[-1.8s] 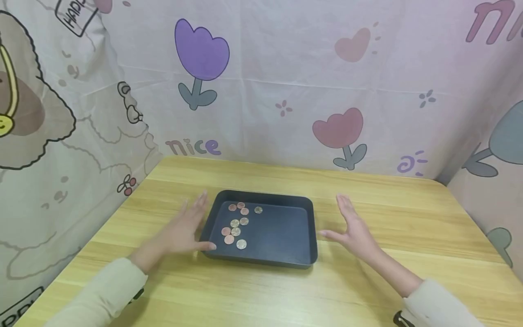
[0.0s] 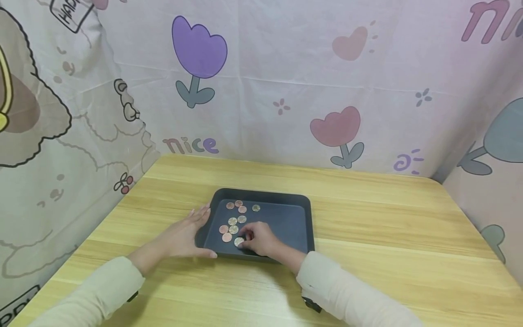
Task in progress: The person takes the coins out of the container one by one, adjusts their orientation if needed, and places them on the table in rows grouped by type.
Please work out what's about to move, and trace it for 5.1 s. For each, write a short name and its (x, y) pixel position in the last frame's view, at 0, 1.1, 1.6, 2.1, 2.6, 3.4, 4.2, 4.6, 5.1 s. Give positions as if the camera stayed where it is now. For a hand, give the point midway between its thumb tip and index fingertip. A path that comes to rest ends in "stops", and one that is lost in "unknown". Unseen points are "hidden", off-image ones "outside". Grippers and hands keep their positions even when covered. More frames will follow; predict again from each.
pale gold coin: (239, 242) (245, 239) (271, 221) (311, 212) (324, 218) stops
right hand: (231, 244) (243, 238) (269, 221) (310, 213) (324, 219) (324, 220) (277, 208) (247, 211) (222, 229)

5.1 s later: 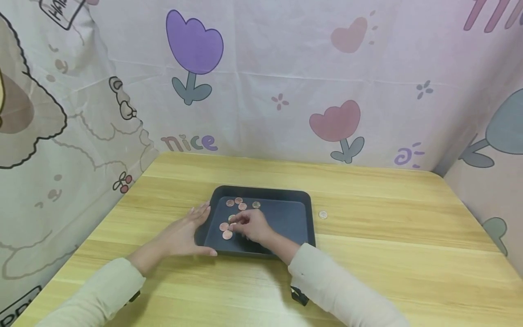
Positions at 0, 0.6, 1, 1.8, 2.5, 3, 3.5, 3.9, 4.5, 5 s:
copper coin: (226, 234) (227, 234) (227, 233) (227, 235) (235, 238) (259, 226) (291, 220) (312, 218) (328, 233) (325, 234)
right hand: (222, 227) (220, 237) (220, 235) (220, 237) (232, 239) (257, 228) (290, 223) (312, 221) (328, 235) (326, 237)

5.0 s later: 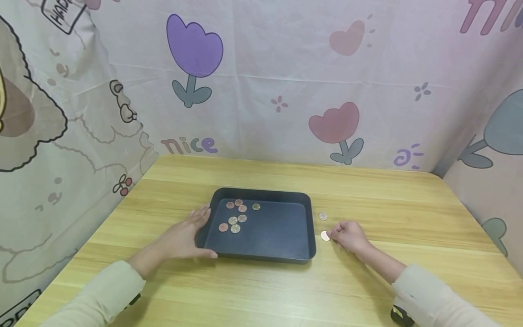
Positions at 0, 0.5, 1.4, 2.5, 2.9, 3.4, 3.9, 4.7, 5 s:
pale gold coin: (242, 218) (242, 218) (242, 218) (242, 219) (242, 218) (245, 221) (256, 215) (291, 206) (308, 205)
right hand: (327, 238) (327, 235) (269, 204) (235, 217) (236, 219) (240, 221) (253, 216) (290, 206) (307, 205)

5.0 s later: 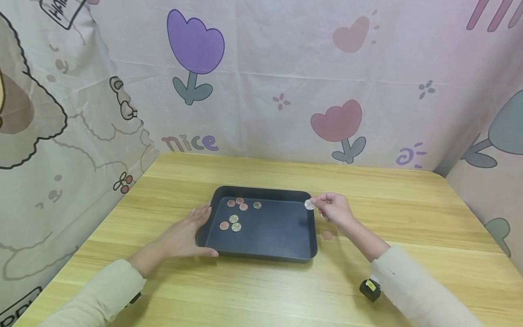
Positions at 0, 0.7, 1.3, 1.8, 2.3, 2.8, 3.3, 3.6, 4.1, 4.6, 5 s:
pale gold coin: (310, 204) (340, 213) (344, 217) stops
pale gold coin: (236, 227) (236, 227) (236, 227) (236, 227) (236, 227) (236, 227) (236, 227) (235, 227) (237, 228) (242, 229) (252, 220)
right hand: (309, 205) (340, 215) (344, 219) (340, 207) (304, 203) (258, 210) (233, 224) (230, 229) (230, 231) (238, 229) (250, 222)

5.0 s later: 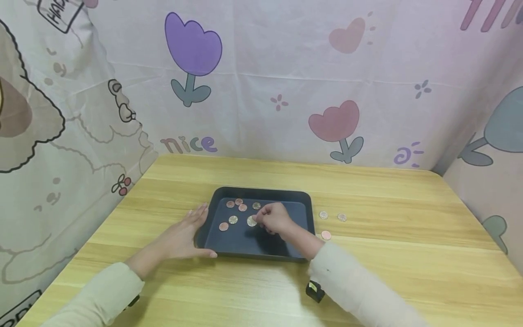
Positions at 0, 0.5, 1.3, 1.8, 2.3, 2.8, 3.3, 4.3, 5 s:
pale gold coin: (252, 221) (273, 215) (318, 210) (344, 212) (359, 218) stops
right hand: (249, 223) (271, 217) (318, 213) (344, 215) (359, 221) (360, 223) (359, 216) (289, 201) (249, 210)

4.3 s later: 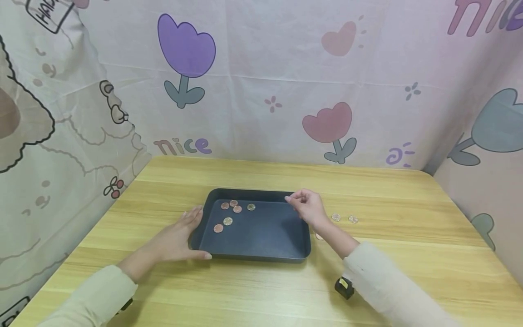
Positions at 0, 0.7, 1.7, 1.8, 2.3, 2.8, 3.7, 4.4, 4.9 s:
pale gold coin: (228, 221) (228, 221) (227, 221) (228, 221) (235, 224) (248, 229) (284, 214) (320, 213) (348, 216)
right hand: (284, 202) (244, 211) (220, 223) (221, 223) (229, 228) (246, 229) (283, 215) (320, 215) (348, 220)

